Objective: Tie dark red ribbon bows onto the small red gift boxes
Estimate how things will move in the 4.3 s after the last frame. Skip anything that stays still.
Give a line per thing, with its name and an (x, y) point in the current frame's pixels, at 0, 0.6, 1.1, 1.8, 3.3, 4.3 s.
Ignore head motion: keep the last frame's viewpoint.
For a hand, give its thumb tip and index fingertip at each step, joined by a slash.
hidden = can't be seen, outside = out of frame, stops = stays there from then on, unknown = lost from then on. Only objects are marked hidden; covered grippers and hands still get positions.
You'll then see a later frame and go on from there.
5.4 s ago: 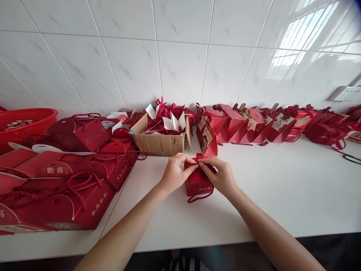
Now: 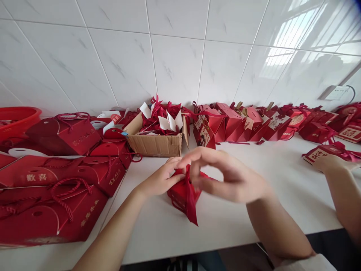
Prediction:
dark red satin ribbon bow: (189, 188) (188, 180) (187, 183) (192, 191) (198, 188) (194, 180)
right hand: (195, 186)/(182, 176) (184, 172)/(186, 170) (194, 177)/(178, 185) (202, 179)/(186, 193) (201, 179)/(193, 194) (200, 169)/(197, 170)

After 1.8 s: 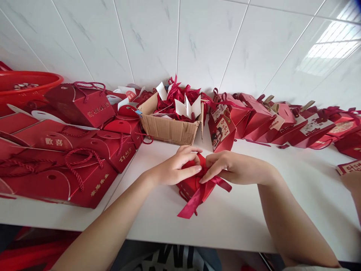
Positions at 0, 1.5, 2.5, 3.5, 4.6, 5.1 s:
dark red satin ribbon bow: (204, 184) (211, 184) (209, 174) (210, 173) (209, 171) (207, 170)
left hand: (200, 168)/(199, 173) (204, 172)/(190, 175) (199, 178)/(192, 178) (209, 174)/(188, 172) (207, 171)/(185, 170) (199, 170)/(187, 168)
right hand: (216, 174)/(198, 186) (215, 174)/(204, 188) (217, 163)/(213, 164) (218, 163)/(216, 165) (220, 163)/(218, 165) (218, 159)/(215, 158)

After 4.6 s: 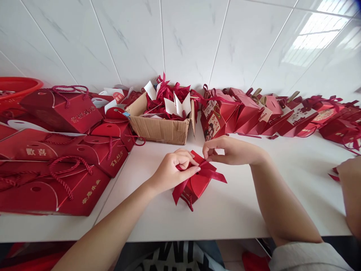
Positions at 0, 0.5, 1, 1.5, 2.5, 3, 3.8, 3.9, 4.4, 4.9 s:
small red hexagonal gift box: (195, 182) (194, 181) (185, 185) (186, 183) (191, 181) (194, 179) (194, 182) (194, 182) (193, 183) (193, 187)
dark red satin ribbon bow: (201, 168) (198, 167) (182, 182) (190, 167) (195, 169) (197, 171) (197, 168) (197, 168) (198, 171) (197, 173)
left hand: (198, 168)/(176, 169) (191, 168)/(178, 167) (193, 162)/(191, 167) (193, 166)/(188, 169) (197, 165)/(194, 168) (199, 169)/(192, 173) (196, 164)/(187, 171) (196, 163)/(191, 170) (199, 171)/(183, 174) (199, 175)/(182, 175)
right hand: (211, 159)/(209, 161) (209, 155)/(206, 155) (185, 190)/(192, 182) (194, 185)/(198, 194) (215, 183)/(212, 190) (206, 159)/(207, 160) (206, 153)/(207, 155) (205, 153)/(207, 155) (204, 154)/(206, 156) (201, 153)/(203, 154)

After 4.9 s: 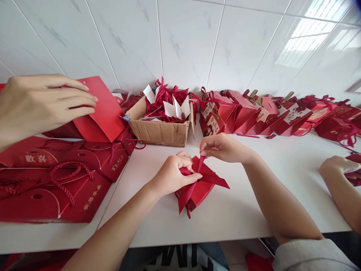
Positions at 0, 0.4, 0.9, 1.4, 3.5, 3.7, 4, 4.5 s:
small red hexagonal gift box: (196, 188) (195, 185) (195, 185) (201, 180) (248, 128) stops
dark red satin ribbon bow: (199, 175) (197, 174) (197, 176) (197, 168) (250, 121) stops
plain red triangular gift box: (97, 109) (97, 109) (97, 109) (97, 109) (109, 99) (186, 140) (203, 147) (200, 149)
left hand: (201, 177)/(184, 177) (194, 156)/(196, 170) (179, 144)/(185, 157) (173, 140)/(180, 148) (96, 72)/(37, 25) (183, 122)/(177, 98) (200, 140)/(196, 126) (199, 140)/(193, 141)
right hand: (202, 154)/(204, 156) (208, 153)/(206, 155) (217, 180)/(197, 160) (216, 191)/(195, 162) unknown

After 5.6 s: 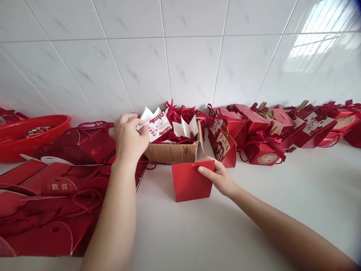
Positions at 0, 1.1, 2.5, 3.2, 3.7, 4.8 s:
plain red triangular gift box: (192, 181) (211, 170) (193, 188) (193, 188) (194, 186) (193, 184)
white printed wedding card: (156, 124) (192, 176) stops
left hand: (147, 126)/(148, 129) (187, 151)/(188, 157) (191, 170)/(186, 177) (189, 171)/(184, 178) (190, 167)/(185, 172) (171, 136)/(168, 143)
right hand: (199, 168)/(198, 169) (208, 173)/(199, 164) (203, 169)/(201, 163) (202, 169)/(200, 165) (193, 179)/(202, 172) (193, 177)/(202, 171)

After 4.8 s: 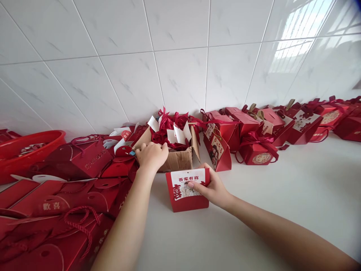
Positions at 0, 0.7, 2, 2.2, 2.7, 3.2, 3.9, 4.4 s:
plain red triangular gift box: (188, 191) (188, 191) (192, 192) (193, 192) (192, 191) (193, 200) (193, 200) hidden
white printed wedding card: (188, 184) (188, 184) (194, 181) (194, 181) (192, 181) (199, 193) (199, 193) hidden
dark red ribbon strip: hidden hidden (170, 143) (172, 141) (185, 148) (219, 163) (265, 203) (275, 177)
left hand: (166, 144)/(163, 151) (165, 150)/(165, 152) (165, 145)/(164, 150) (167, 145)/(164, 150) (179, 150)/(178, 153) (206, 167)/(210, 174) (202, 172)/(208, 172) (227, 203)/(230, 200)
right hand: (188, 184)/(197, 177) (188, 184)/(198, 178) (195, 177)/(202, 174) (195, 177)/(202, 175) (192, 179)/(200, 163) (227, 160)/(218, 166) (225, 183)/(224, 184) (241, 205)/(242, 198)

